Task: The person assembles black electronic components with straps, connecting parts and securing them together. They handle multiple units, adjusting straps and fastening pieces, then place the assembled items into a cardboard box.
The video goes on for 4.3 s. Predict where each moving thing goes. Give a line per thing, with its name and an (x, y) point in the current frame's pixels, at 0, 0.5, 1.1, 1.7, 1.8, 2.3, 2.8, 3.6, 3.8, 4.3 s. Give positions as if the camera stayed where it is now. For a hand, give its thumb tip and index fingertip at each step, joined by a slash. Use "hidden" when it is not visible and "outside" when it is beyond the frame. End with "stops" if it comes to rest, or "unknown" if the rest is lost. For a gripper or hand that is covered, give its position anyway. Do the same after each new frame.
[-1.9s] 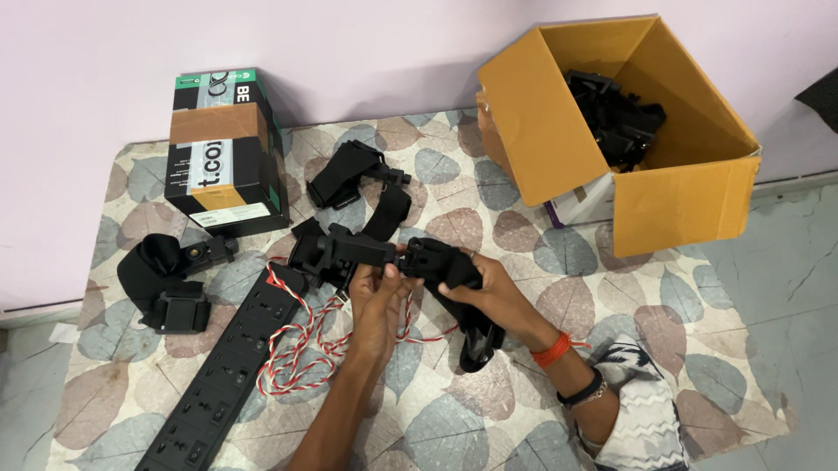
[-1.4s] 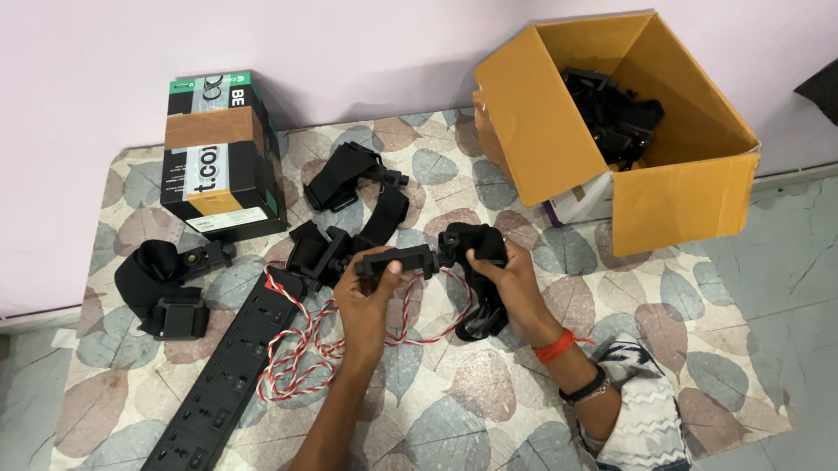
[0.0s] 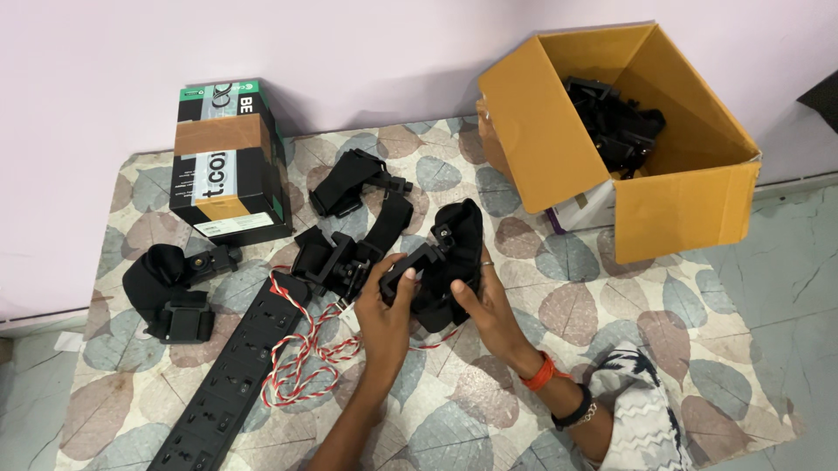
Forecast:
black head strap with phone clamp: (443, 264) (430, 261) (449, 257) (444, 251) (446, 252) (446, 257) (452, 261) stops
left hand: (410, 269)/(406, 256) (396, 268)/(391, 255) (417, 273)/(415, 256) (430, 282)/(420, 251) (431, 282)/(422, 253) (435, 287)/(422, 257) (427, 290)/(423, 262) (440, 295)/(435, 268) (442, 295)/(430, 273) (428, 285)/(427, 270)
right hand: (455, 282)/(463, 234) (431, 305)/(456, 252) (458, 285)/(483, 270) (460, 280)/(460, 256) (458, 281)/(462, 270) (454, 285)/(459, 278) (445, 290)/(506, 224) (449, 287)/(483, 239) (441, 295)/(477, 245) (440, 294)/(468, 243)

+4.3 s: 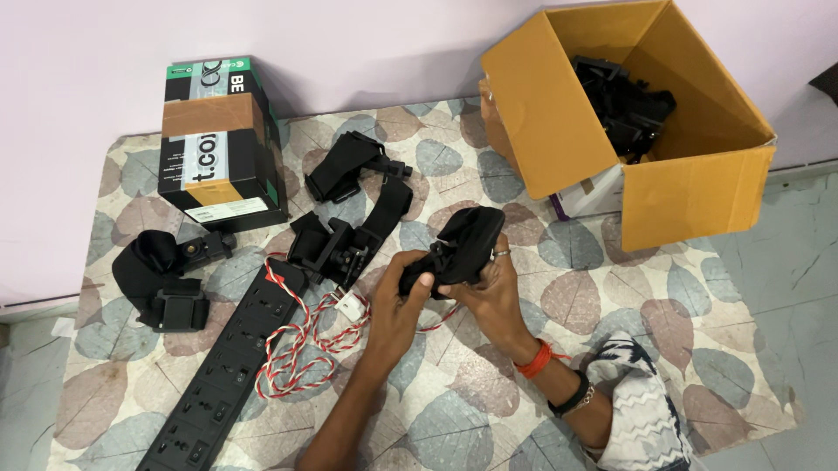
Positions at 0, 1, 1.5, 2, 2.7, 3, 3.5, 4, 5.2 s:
black head strap with phone clamp: (458, 253) (459, 253) (452, 257) (405, 272) (408, 274) (423, 277) (442, 282) (448, 254) (367, 268)
left hand: (428, 275)/(426, 259) (439, 276)/(420, 251) (427, 275)/(407, 242) (395, 259)/(402, 246) (398, 267)/(405, 263) (420, 278)/(415, 249) (443, 299)/(433, 250) (447, 292)/(433, 253) (393, 276)/(382, 256)
right hand: (439, 283)/(469, 232) (448, 275)/(469, 244) (508, 248)/(505, 220) (420, 315)/(425, 283) (443, 289)/(448, 292) (462, 266)/(458, 282) (464, 277)/(467, 237) (495, 249)/(494, 226) (441, 287)/(436, 266)

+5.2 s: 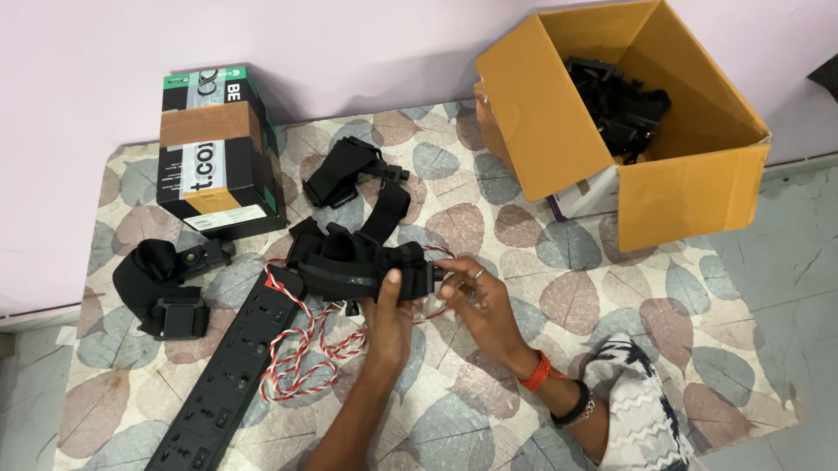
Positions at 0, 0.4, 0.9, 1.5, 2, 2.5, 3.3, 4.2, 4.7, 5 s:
black head strap with phone clamp: (367, 270) (381, 281) (385, 282) (380, 278) (377, 275) (373, 274) (385, 278) (419, 251) (424, 273) (438, 288)
left hand: (392, 278)/(381, 258) (425, 293)/(424, 280) (432, 292)/(427, 278) (418, 290)/(412, 267) (412, 287)/(404, 269) (409, 287)/(402, 271) (437, 306)/(431, 288) (433, 287)/(411, 253) (438, 290)/(430, 275) (452, 309)/(445, 289)
right hand: (440, 288)/(435, 267) (458, 271)/(452, 276) (466, 271)/(459, 283) (460, 283)/(456, 285) (459, 282)/(453, 287) (453, 286)/(448, 290) (433, 308)/(434, 278) (441, 295)/(440, 255) (463, 279)/(473, 253) (479, 281)/(472, 257)

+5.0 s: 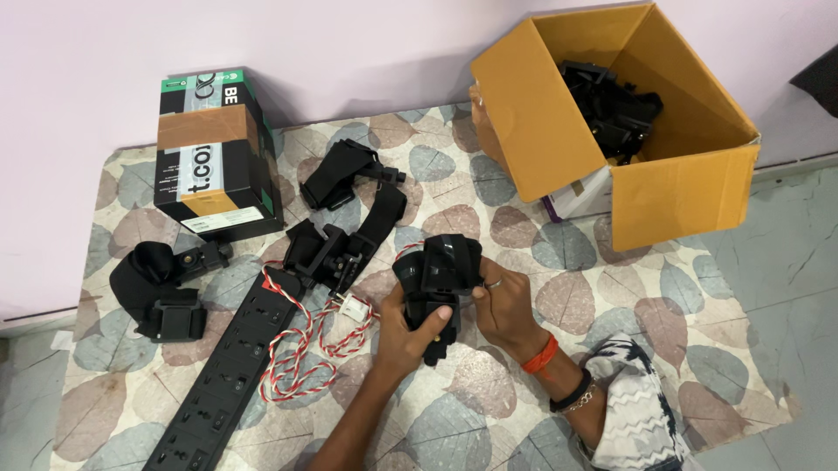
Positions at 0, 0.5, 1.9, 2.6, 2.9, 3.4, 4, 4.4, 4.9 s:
black head strap with phone clamp: (433, 288) (442, 289) (456, 289) (456, 290) (452, 287) (447, 284) (454, 291) (446, 285) (446, 286)
left hand: (447, 309)/(440, 289) (454, 309)/(442, 285) (472, 310)/(452, 287) (465, 309)/(450, 280) (467, 308)/(455, 281) (460, 301)/(453, 280) (466, 311)/(452, 281) (454, 302)/(450, 283) (454, 303)/(450, 284)
right hand: (474, 280)/(467, 257) (492, 267)/(470, 262) (498, 256)/(482, 278) (489, 255)/(485, 285) (498, 257)/(491, 280) (494, 255)/(488, 283) stops

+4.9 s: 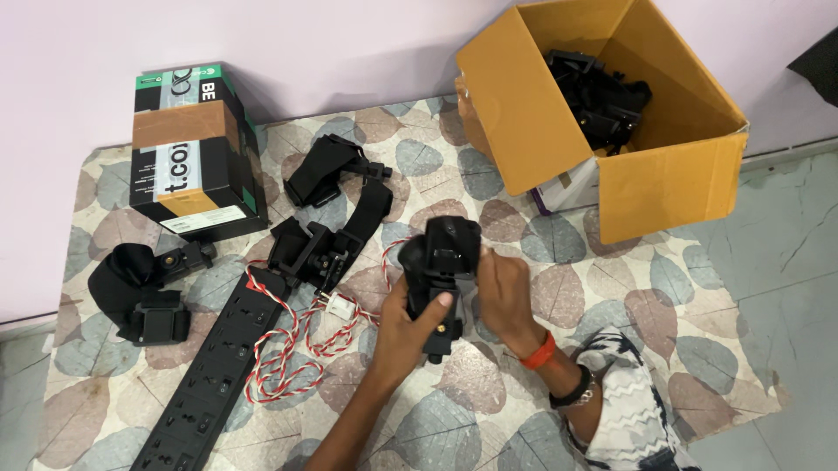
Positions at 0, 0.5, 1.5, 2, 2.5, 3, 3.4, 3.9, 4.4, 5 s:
left hand: (447, 297)/(444, 278) (449, 298)/(439, 273) (442, 292)/(434, 269) (444, 295)/(432, 271) (445, 290)/(439, 271) (449, 295)/(436, 265) (445, 292)/(431, 266) (440, 291)/(426, 265) (446, 291)/(431, 269) (442, 290)/(433, 272)
right hand: (485, 253)/(485, 279) (486, 253)/(484, 281) (476, 257)/(472, 276) (481, 256)/(479, 281) (483, 250)/(478, 281) (482, 250)/(473, 274) (481, 250)/(475, 276) (480, 251)/(472, 278) (483, 243)/(469, 274) (480, 245)/(476, 277)

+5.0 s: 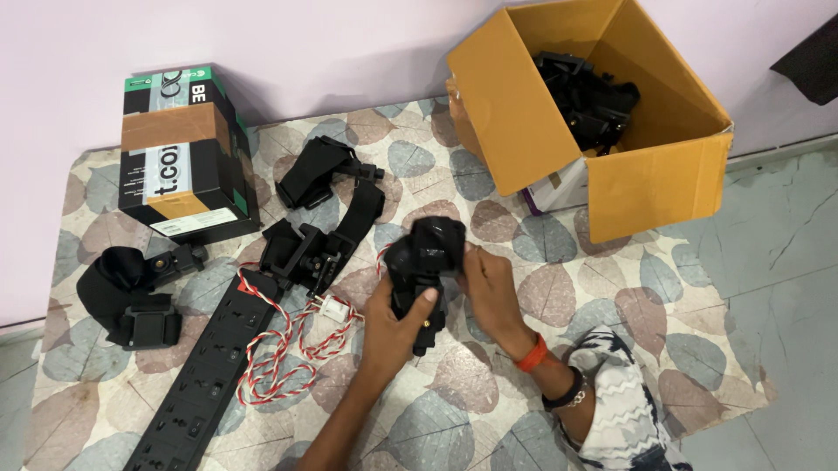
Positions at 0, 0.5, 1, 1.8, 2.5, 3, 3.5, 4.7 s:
black head strap with phone clamp: (424, 276) (426, 279) (428, 278) (409, 256) (477, 154) (469, 121) (456, 138) (547, 129)
left hand: (433, 292)/(424, 274) (435, 295)/(424, 270) (437, 295)/(424, 271) (413, 268)/(415, 251) (481, 168)/(457, 153) (469, 149)/(431, 100) (462, 196)/(452, 147) (397, 219)/(389, 192)
right hand: (470, 247)/(467, 279) (474, 253)/(466, 281) (472, 250)/(468, 281) (448, 237)/(428, 232) (489, 207)/(497, 147) (471, 157)/(487, 81) (481, 172)/(459, 117) (400, 219)/(393, 189)

